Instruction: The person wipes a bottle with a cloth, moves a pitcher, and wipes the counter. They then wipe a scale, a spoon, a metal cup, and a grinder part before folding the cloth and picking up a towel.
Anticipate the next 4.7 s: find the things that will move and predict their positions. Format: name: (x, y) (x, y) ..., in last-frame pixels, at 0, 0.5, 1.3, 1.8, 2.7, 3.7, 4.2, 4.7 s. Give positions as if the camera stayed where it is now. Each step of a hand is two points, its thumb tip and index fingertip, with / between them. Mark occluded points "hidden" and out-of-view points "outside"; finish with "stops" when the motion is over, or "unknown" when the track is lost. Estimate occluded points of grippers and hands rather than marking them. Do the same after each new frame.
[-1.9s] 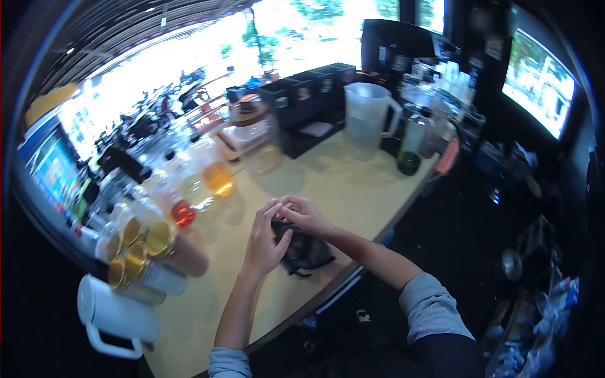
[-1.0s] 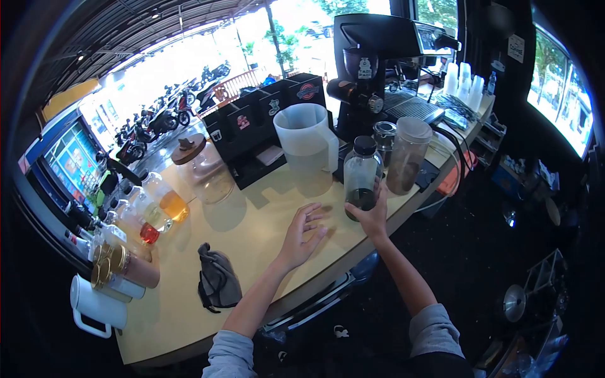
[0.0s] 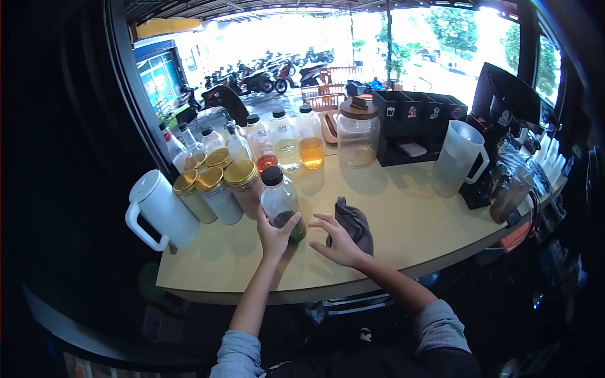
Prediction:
clear bottle of green syrup with black cap: (282, 205) (286, 199) (286, 199) (286, 199) (286, 199) (310, 215) (316, 232) (317, 234)
dark grey cloth: (353, 227) (349, 237) (386, 205) (385, 239) (381, 218) (320, 188) (308, 196) (311, 199)
left hand: (298, 214)/(271, 198) (313, 235)/(294, 219) (353, 197)/(354, 195) (379, 217)/(369, 198) (313, 216)/(276, 202) (313, 220)/(291, 195) (310, 219)/(296, 199) (311, 218)/(299, 196)
right hand: (313, 245)/(311, 225) (350, 224)/(352, 218) (406, 176)/(406, 180) (388, 200)/(385, 201) (370, 208)/(363, 197) (294, 187)/(290, 177) (294, 171)/(287, 169) (302, 166)/(294, 169)

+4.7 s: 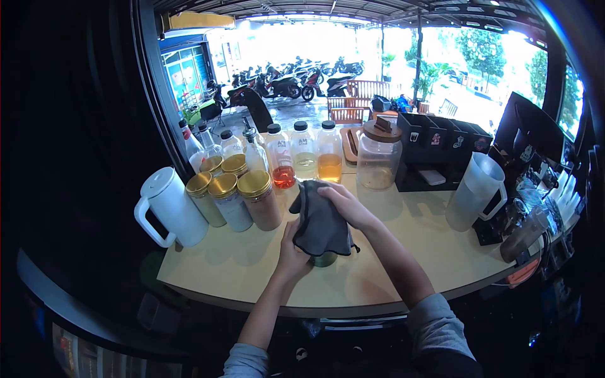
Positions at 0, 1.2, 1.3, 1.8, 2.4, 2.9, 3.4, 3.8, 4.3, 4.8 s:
clear bottle of green syrup with black cap: (323, 257) (321, 229) (324, 232) (333, 230) (333, 232) (328, 229) (319, 223) (325, 227) (332, 231) (315, 225)
dark grey cloth: (321, 223) (342, 251) (347, 244) (357, 245) (361, 243) (348, 234) (338, 228) (334, 231) (347, 263) (342, 271)
left hand: (320, 241)/(310, 217) (311, 243)/(302, 220) (309, 240)/(308, 222) (339, 249)/(313, 220) (317, 235)/(307, 214) (333, 243)/(317, 219) (333, 232)/(325, 216) (349, 245)/(337, 216) (344, 252)/(323, 223) (332, 254)/(302, 218)
right hand: (317, 189)/(309, 190) (329, 235)/(331, 219) (331, 224)/(334, 209) (336, 231)/(341, 210) (339, 223)/(340, 207) (342, 214)/(344, 200) (344, 189)/(336, 183) (339, 185)/(330, 187) (359, 217)/(342, 211) (363, 233)/(339, 230)

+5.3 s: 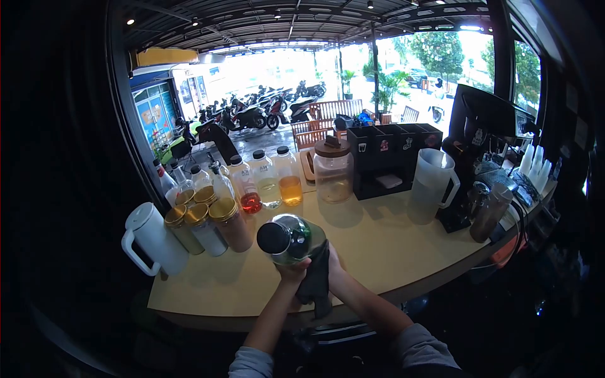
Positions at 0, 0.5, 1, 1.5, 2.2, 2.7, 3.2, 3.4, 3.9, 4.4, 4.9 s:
clear bottle of green syrup with black cap: (289, 240) (294, 223) (297, 235) (297, 247) (294, 237) (289, 246) (279, 247) (278, 246) (276, 238) (302, 237) (350, 205)
dark grey cloth: (316, 280) (323, 279) (316, 248) (308, 246) (311, 250) (310, 258) (311, 273) (312, 278) (364, 255) (410, 239) (410, 239)
left hand: (310, 262)/(277, 232) (282, 234)/(264, 216) (310, 252)/(291, 228) (302, 253)/(289, 228) (298, 251)/(288, 229) (310, 257)/(280, 234) (301, 263)/(267, 232) (300, 259)/(269, 231) (279, 244)/(260, 218) (289, 238)/(293, 210) (354, 205)/(337, 185)
right hand: (320, 232)/(303, 232) (326, 232)/(311, 234) (321, 228)/(313, 215) (305, 230)/(308, 208) (303, 216)/(297, 207) (313, 230)/(301, 230) (310, 234)/(297, 237) (310, 242)/(297, 246) (365, 213)/(363, 215) (320, 263)/(329, 225) (361, 227)/(360, 201)

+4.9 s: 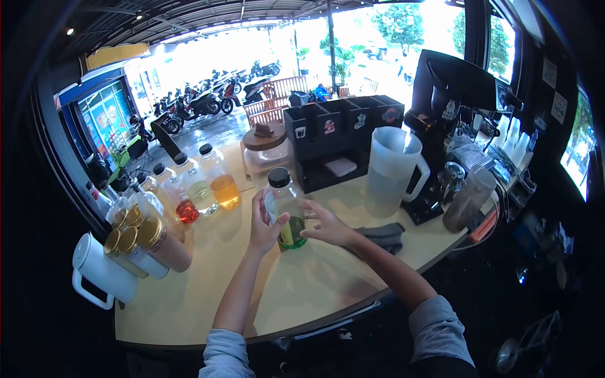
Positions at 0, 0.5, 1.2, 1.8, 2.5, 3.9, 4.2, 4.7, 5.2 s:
clear bottle of green syrup with black cap: (286, 210) (293, 199) stops
left hand: (288, 215)/(266, 188) (289, 195)/(266, 174) (317, 129)/(308, 114) (307, 132)/(298, 119) (307, 132)/(302, 119) (305, 134)/(301, 118) (306, 135)/(300, 118) (305, 134)/(299, 119) (300, 131)/(289, 124)
right hand: (302, 238)/(300, 203) (360, 214)/(349, 193) (409, 143)/(410, 139) (383, 150)/(386, 138) (397, 146)/(397, 148) (407, 156)/(406, 151) (408, 157)/(407, 153) (407, 155)/(408, 151) (395, 146)/(402, 137)

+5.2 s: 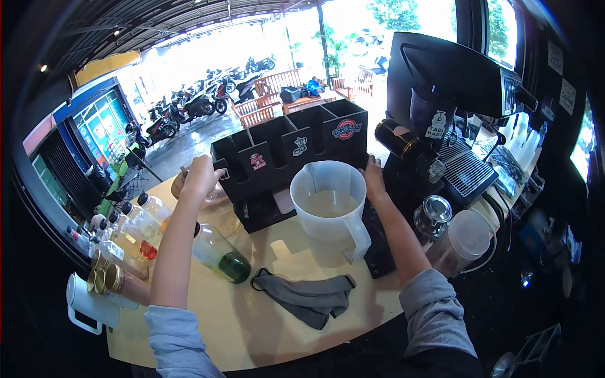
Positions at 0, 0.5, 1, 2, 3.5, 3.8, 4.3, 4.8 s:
clear bottle of green syrup with black cap: (220, 253) (220, 253) (220, 253) (220, 253) (218, 249) (216, 249) (201, 244) (186, 225)
black cup organizer with stickers: (289, 161) (290, 159) (294, 157) (302, 155) (298, 159) stops
large glass jar with wooden lid: (210, 206) (210, 206) (210, 206) (210, 206) (223, 188) (222, 190) (221, 197) (221, 197)
left hand: (222, 174)/(210, 166) (221, 170)/(212, 163) (226, 150)/(219, 159) (233, 146)/(217, 147) (230, 221)/(204, 207) (226, 219)/(209, 208) (189, 258)/(184, 250) (194, 257)/(185, 250)
right hand: (359, 168)/(370, 155) (370, 160)/(371, 150) (371, 161)/(377, 147) (353, 163)/(377, 153) (226, 278)/(236, 243) (227, 278)/(236, 243) (208, 273)/(218, 239) (197, 257)/(206, 231)

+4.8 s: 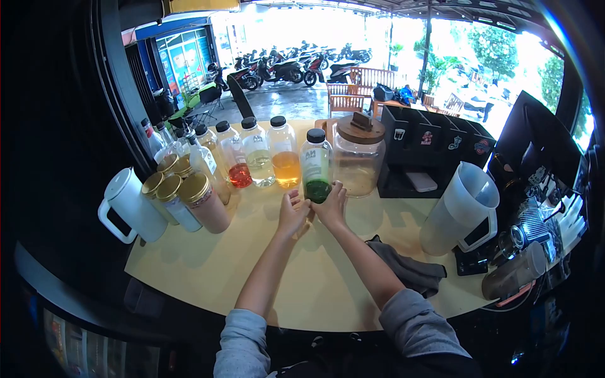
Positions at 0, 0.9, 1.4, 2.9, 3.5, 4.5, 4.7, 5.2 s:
clear bottle of green syrup with black cap: (317, 166) (313, 154) stops
dark grey cloth: (412, 270) (412, 270) (412, 270) (412, 270) (443, 299) outside outside (158, 340)
left hand: (308, 200)/(297, 191) (316, 188)/(302, 174) (317, 189)/(301, 174) (366, 244)/(368, 229) (435, 284)/(427, 276) outside (196, 369)/(196, 360) (144, 315)/(153, 313)
right hand: (311, 202)/(334, 180) (319, 193)/(326, 171) (322, 191)/(326, 168) (397, 247)/(399, 245) (471, 299)/(472, 295) outside (322, 372)/(313, 364) (162, 327)/(160, 322)

